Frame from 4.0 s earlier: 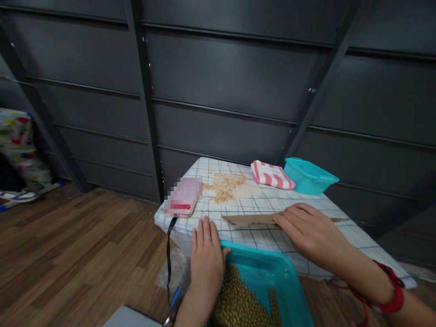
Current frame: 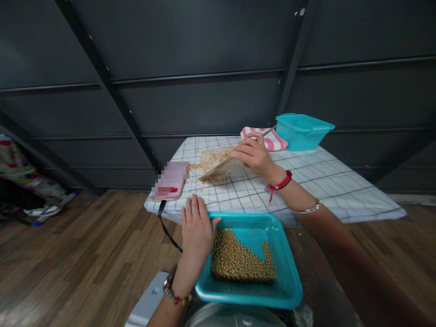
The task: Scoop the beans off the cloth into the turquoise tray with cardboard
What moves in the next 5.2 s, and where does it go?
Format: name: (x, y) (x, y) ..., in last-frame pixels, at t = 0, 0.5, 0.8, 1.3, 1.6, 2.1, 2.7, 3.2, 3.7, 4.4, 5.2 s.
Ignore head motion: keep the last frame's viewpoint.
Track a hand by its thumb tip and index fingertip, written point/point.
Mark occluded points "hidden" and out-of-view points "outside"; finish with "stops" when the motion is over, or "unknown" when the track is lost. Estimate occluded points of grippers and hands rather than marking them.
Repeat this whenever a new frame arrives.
brown cardboard piece: (232, 158) (229, 158) (231, 155) (239, 155) (237, 159) (244, 155) (245, 164) (249, 166) (256, 168) (253, 167) (263, 169)
right hand: (236, 152)/(226, 156) (234, 154)/(225, 159) (240, 149)/(230, 152) (249, 146)/(238, 149) (246, 149)/(235, 153) (255, 147)/(240, 149) (258, 156)/(244, 160) (266, 157)/(252, 161) (274, 158)/(259, 162) (268, 161)/(256, 164) (278, 162)/(264, 167)

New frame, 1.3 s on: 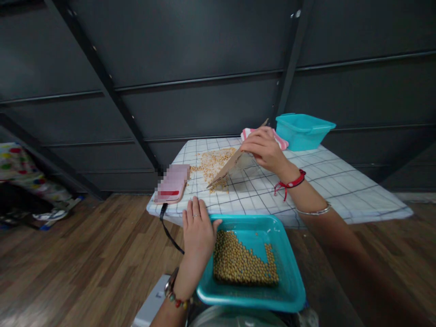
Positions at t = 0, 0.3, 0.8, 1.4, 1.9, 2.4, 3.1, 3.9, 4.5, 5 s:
brown cardboard piece: (236, 157) (235, 161) (241, 157) (242, 166) (246, 168) (253, 170) (250, 169) (260, 171) (266, 174) (276, 173)
right hand: (246, 148)/(236, 152) (244, 151)/(232, 155) (252, 149)/(237, 152) (254, 158)/(241, 163) (262, 159)/(248, 164) (270, 160)/(255, 165) (265, 162)/(253, 167) (274, 164)/(260, 169) (280, 168)/(266, 172) (291, 167)/(279, 170)

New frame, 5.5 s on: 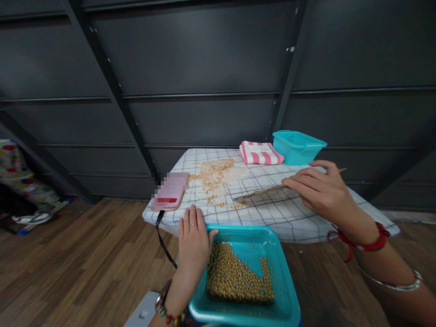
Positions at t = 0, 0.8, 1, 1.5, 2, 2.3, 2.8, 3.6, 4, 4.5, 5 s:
brown cardboard piece: (281, 187) (279, 198) (282, 191) (283, 198) (299, 194) (295, 200) (278, 217) (269, 193) (275, 190) (265, 194) (261, 198)
right hand: (298, 182)/(282, 184) (293, 192)/(280, 194) (294, 187)/(280, 188) (299, 193)/(284, 197) (310, 187)/(292, 188) (303, 195)/(286, 196) (276, 214)/(268, 219) (271, 186)/(261, 189) (282, 183)/(268, 185) (267, 190)/(258, 191) (268, 195)/(259, 198)

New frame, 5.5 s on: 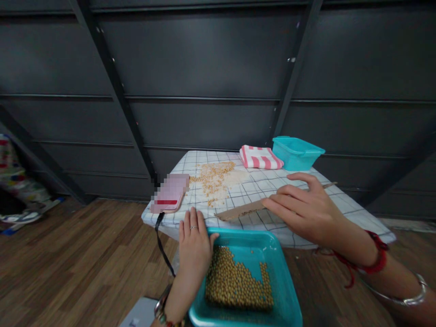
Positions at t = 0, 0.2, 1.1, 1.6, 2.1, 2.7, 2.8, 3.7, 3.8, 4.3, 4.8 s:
brown cardboard piece: (267, 204) (269, 206) (268, 212) (275, 221) (272, 212) (261, 182) (257, 182) (249, 188) (252, 189) (275, 208) (259, 188)
right hand: (274, 202)/(266, 205) (279, 204)/(269, 207) (279, 210)/(270, 215) (293, 224)/(279, 227) (269, 213)/(265, 216) (268, 171)/(259, 174) (263, 171)/(254, 174) (253, 183)/(247, 185) (258, 182)/(251, 184) (287, 207)/(276, 211) (261, 188)/(255, 189)

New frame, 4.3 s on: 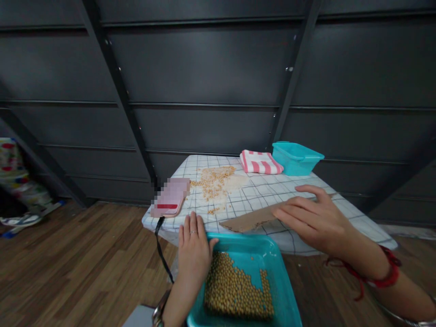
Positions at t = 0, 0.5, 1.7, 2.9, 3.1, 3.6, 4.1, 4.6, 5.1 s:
brown cardboard piece: (274, 213) (259, 194) (262, 169) (266, 173) (267, 172) (268, 173) (271, 174) (277, 179) (271, 180)
right hand: (285, 212)/(275, 216) (261, 193)/(254, 195) (266, 167)/(255, 164) (273, 168)/(261, 169) (277, 167)/(264, 167) (276, 167)/(264, 168) (281, 167)/(269, 168) (288, 173)/(272, 173) (281, 174)/(266, 175)

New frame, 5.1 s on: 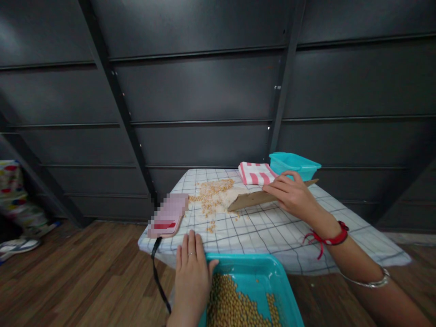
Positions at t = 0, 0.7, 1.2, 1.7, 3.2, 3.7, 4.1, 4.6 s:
brown cardboard piece: (266, 196) (271, 199) (277, 203) (277, 208) (288, 212) (282, 227) (283, 252) (271, 200)
right hand: (275, 190)/(261, 191) (282, 192)/(267, 193) (288, 196)/(275, 197) (290, 202)/(275, 203) (299, 205)/(280, 206) (295, 221)/(278, 224) (299, 248)/(284, 257) (282, 193)/(266, 193)

